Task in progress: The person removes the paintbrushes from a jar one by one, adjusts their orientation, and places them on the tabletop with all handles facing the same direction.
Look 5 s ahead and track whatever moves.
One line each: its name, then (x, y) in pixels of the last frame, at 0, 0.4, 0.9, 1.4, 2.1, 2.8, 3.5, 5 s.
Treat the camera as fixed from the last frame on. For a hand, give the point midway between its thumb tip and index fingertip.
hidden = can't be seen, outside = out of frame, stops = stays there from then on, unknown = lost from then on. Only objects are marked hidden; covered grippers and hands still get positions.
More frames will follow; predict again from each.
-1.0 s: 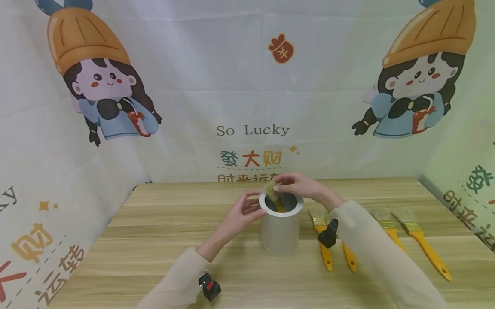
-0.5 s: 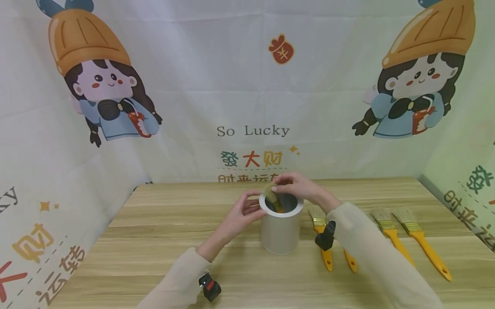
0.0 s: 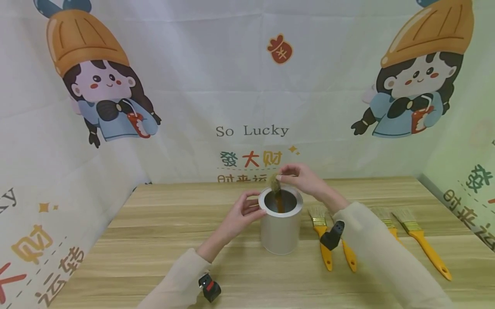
paintbrush with yellow handle: (278, 198) (285, 184) (300, 171) (333, 159) (370, 186) (411, 209) (436, 224) hidden
right hand: (270, 175) (280, 161) (302, 145) (334, 134) (359, 157) (383, 176) (403, 189) unknown

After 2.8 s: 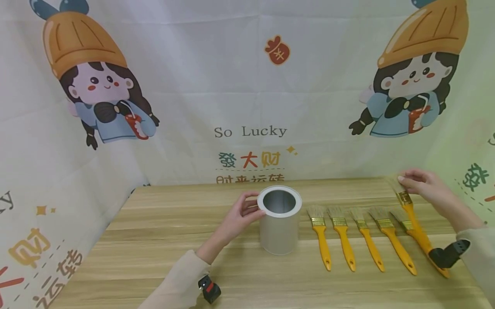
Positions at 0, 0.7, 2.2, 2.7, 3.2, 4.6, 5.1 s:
paintbrush with yellow handle: (409, 209) (433, 222) hidden (445, 241) (447, 243) hidden hidden
right hand: (381, 176) (401, 188) unknown

